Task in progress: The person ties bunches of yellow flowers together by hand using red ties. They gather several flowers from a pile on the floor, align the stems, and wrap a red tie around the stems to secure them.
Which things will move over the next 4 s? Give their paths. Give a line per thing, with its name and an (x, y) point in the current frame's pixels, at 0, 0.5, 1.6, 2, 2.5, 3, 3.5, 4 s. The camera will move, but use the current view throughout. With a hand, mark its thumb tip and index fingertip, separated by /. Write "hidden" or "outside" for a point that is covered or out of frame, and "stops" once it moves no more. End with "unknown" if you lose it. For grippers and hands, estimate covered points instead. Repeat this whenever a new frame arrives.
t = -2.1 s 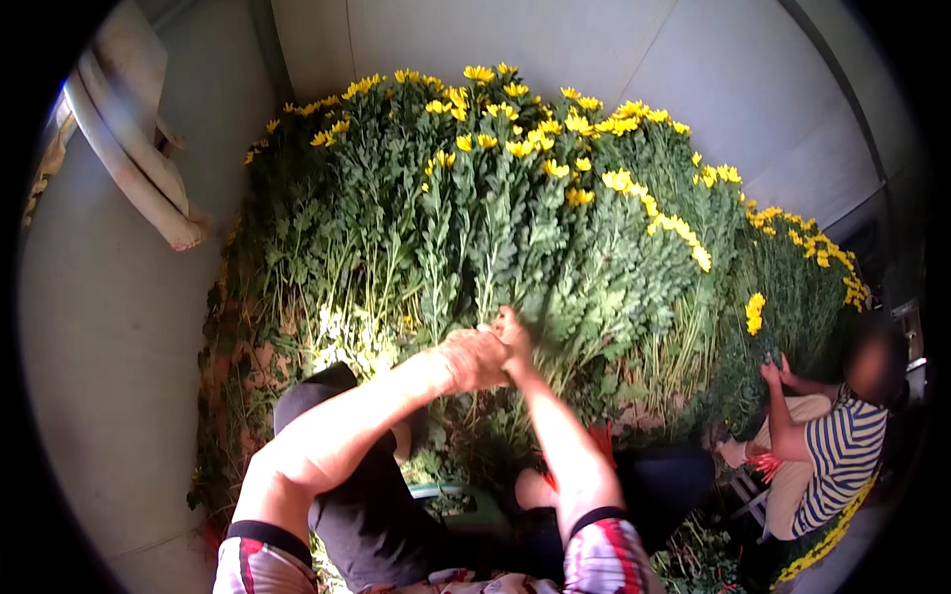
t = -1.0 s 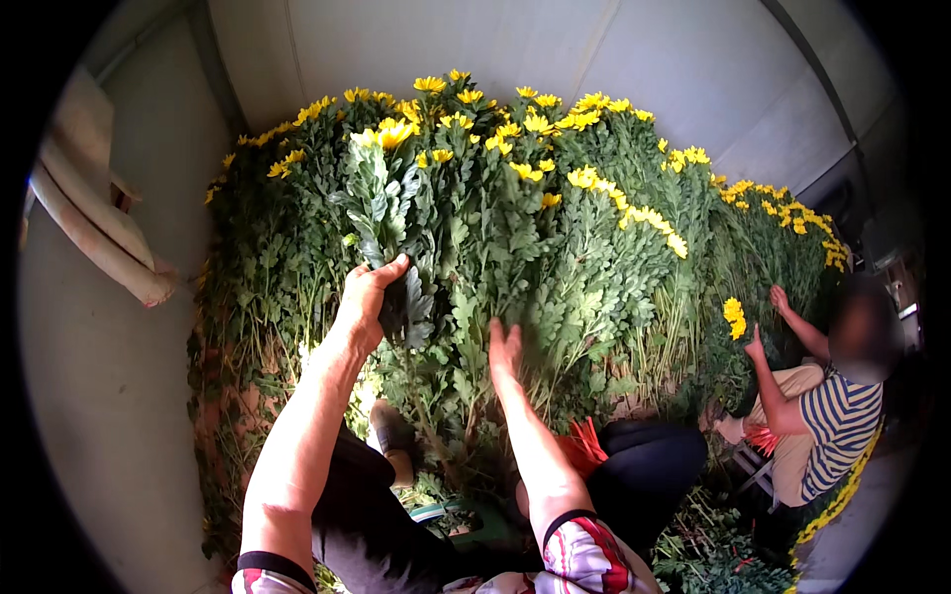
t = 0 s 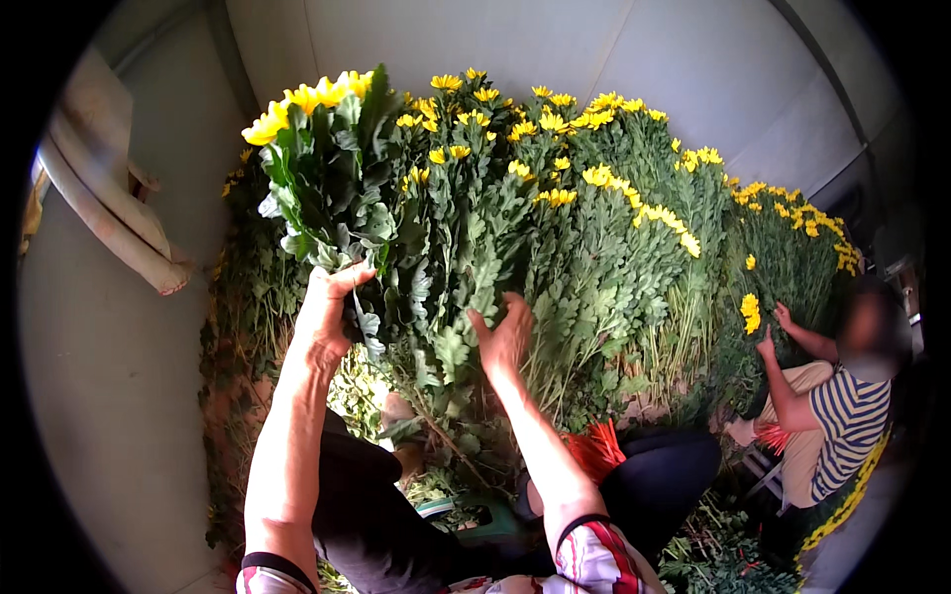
bunch of yellow flowers: (342, 238) (393, 242) (287, 267) (321, 266) (378, 259) (338, 283) (259, 279) (303, 262)
leafy yellow flower stem: (498, 267) (510, 247) hidden hidden hidden hidden hidden hidden
leafy yellow flower stem: hidden hidden (537, 293) (555, 287) (497, 255) hidden hidden hidden
leafy yellow flower stem: hidden hidden hidden hidden hidden hidden (405, 295) (442, 274)
left hand: (374, 268)/(377, 254) (409, 271)/(414, 265) (313, 279)/(310, 265) (351, 282)/(354, 274) (407, 279)/(414, 271) (343, 303)/(347, 287) (284, 288)/(289, 277) (322, 284)/(325, 271)
right hand: (468, 318)/(503, 300) (478, 328)/(482, 317) (454, 327)/(470, 313) (549, 316)/(550, 316) (503, 342)/(510, 338) (407, 376)/(397, 354) (414, 335)/(425, 331) (499, 304)/(525, 295)

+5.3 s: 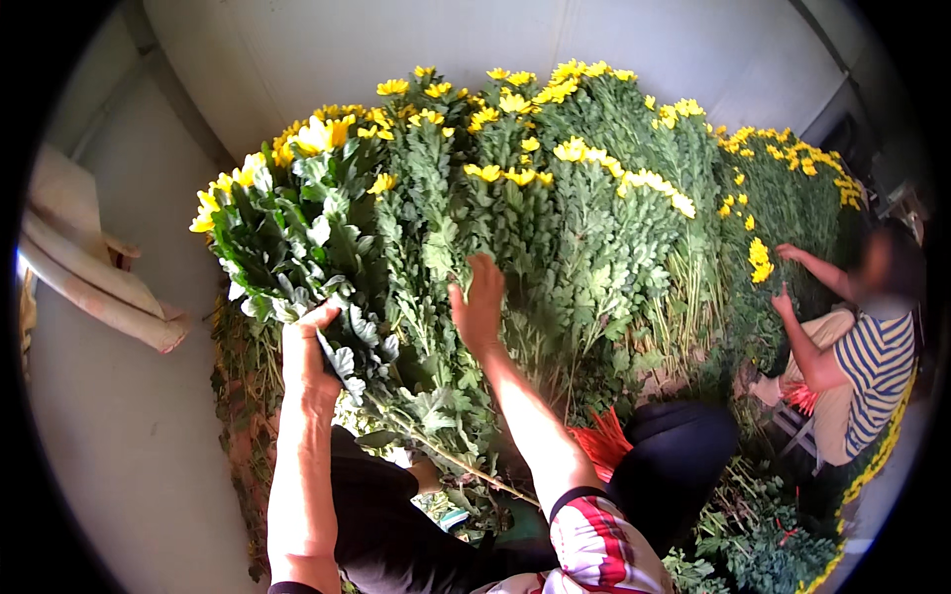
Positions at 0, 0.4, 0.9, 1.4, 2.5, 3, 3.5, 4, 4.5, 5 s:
bunch of yellow flowers: (305, 282) (306, 289) (334, 283) (297, 286) (264, 320) (276, 307) (273, 304) (302, 280) (331, 275) (315, 292)
leafy yellow flower stem: hidden hidden hidden hidden hidden (522, 241) (518, 246) (530, 239) (531, 200) (411, 268)
left hand: (332, 307)/(333, 292) (330, 320)/(330, 303) (359, 309)/(356, 294) (317, 313)/(322, 302) (282, 323)/(289, 311) (291, 320)/(298, 311) (297, 318)/(301, 306) (325, 304)/(329, 292) (344, 297)/(353, 294) (336, 309)/(347, 302)
right hand: (461, 284)/(480, 257) (543, 318)/(578, 308) (487, 339)/(510, 313) (499, 291)/(538, 270) (443, 333)/(460, 314) (421, 337)/(434, 303) (503, 303)/(504, 285) (512, 285)/(537, 270) (517, 286)/(532, 260) (427, 385)/(425, 365)

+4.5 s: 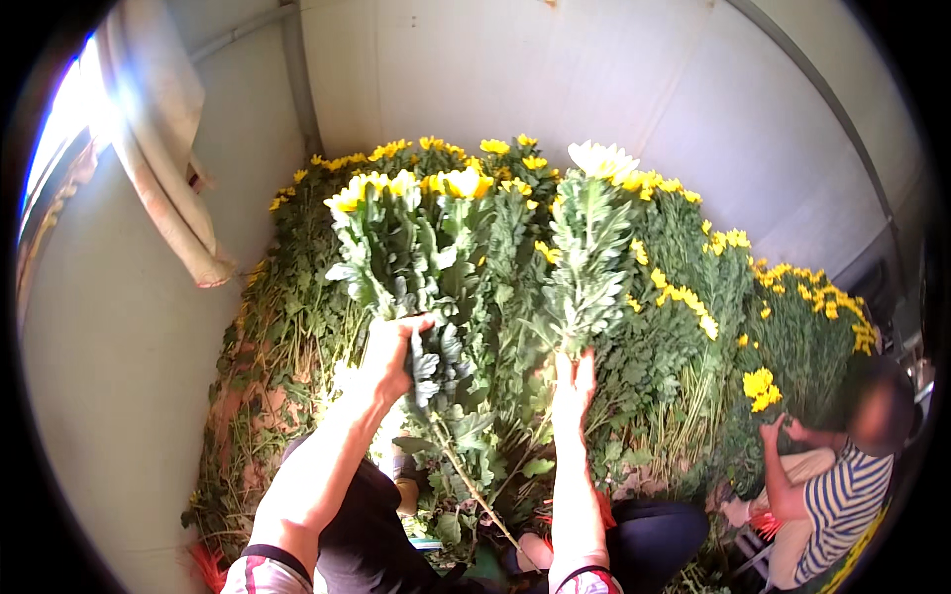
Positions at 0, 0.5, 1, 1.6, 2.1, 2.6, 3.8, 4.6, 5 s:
bunch of yellow flowers: (416, 297) (397, 305) (407, 305) (385, 312) (396, 310) (368, 300) (348, 312) (350, 300) (367, 299)
leafy yellow flower stem: (582, 290) (475, 314) (494, 327) (473, 324) hidden hidden hidden hidden hidden
leafy yellow flower stem: hidden hidden hidden hidden (529, 337) (529, 337) (510, 316) hidden hidden
left hand: (421, 318)/(428, 319) (410, 325)/(421, 323) (431, 336)/(434, 321) (414, 322)/(415, 318) (408, 334)/(404, 323) (385, 326)/(376, 312) (371, 340)/(354, 319) (357, 327)/(358, 322) (371, 332)/(367, 323)
right hand: (555, 355)/(571, 339) (467, 409)/(470, 393) (469, 426)/(486, 404) (482, 409)/(480, 387) (420, 421)/(435, 389) (459, 377)/(479, 351) (460, 394)/(487, 372) (481, 322)/(511, 313) (435, 325)/(453, 298)

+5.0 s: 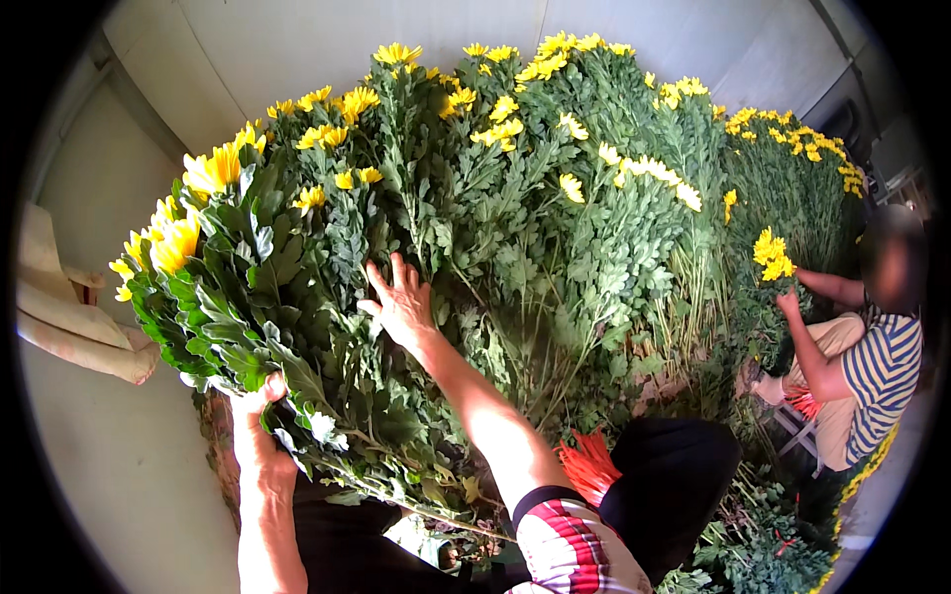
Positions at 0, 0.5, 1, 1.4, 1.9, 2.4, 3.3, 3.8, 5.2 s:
bunch of yellow flowers: (245, 342) (238, 346) (225, 357) (235, 352) (249, 345) (258, 348) (276, 356) (265, 348) (227, 390)
leafy yellow flower stem: (409, 178) (414, 198) (440, 253) hidden hidden hidden hidden hidden hidden
small bunch of pale yellow flowers: (617, 267) (617, 267) (617, 267) (591, 267) (652, 239) (659, 262) stops
leafy yellow flower stem: hidden hidden hidden hidden hidden hidden (575, 333) (584, 267) hidden
left hand: (263, 382)/(262, 365) (267, 384)/(255, 361) (259, 383)/(258, 362) (269, 384)/(266, 358) (276, 382)/(268, 348) (306, 378)/(303, 359) (303, 393)/(291, 358) (273, 387)/(266, 368) (238, 404)/(233, 374)
right hand: (363, 305)/(372, 265) (403, 245)/(419, 229) (527, 321)/(564, 293) (535, 313)/(571, 307) (613, 297)/(623, 284) (521, 294)/(545, 275) (370, 474)/(360, 439) (577, 294)/(592, 277) (340, 485)/(337, 442)

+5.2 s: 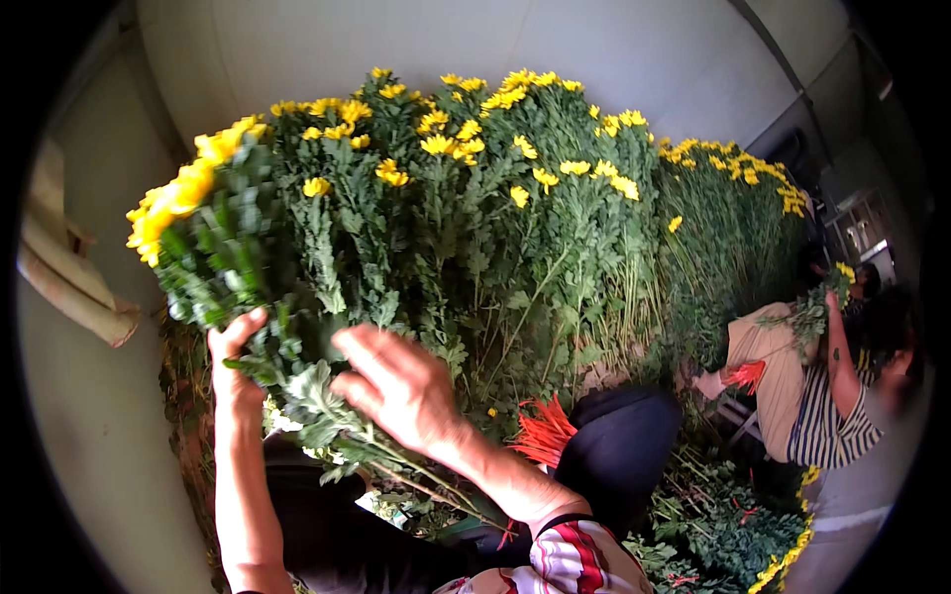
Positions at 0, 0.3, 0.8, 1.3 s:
bunch of yellow flowers: (245, 304) (243, 296) (277, 278) (226, 297)
leafy yellow flower stem: (565, 252) (565, 252) (554, 239) (521, 239)
left hand: (256, 314)/(251, 295) (248, 317)/(254, 320) (292, 304)/(278, 281) (239, 316)/(235, 299)
right hand: (340, 383)/(347, 336) (557, 290)/(567, 284) (543, 278)/(551, 272) (378, 323)/(395, 305)

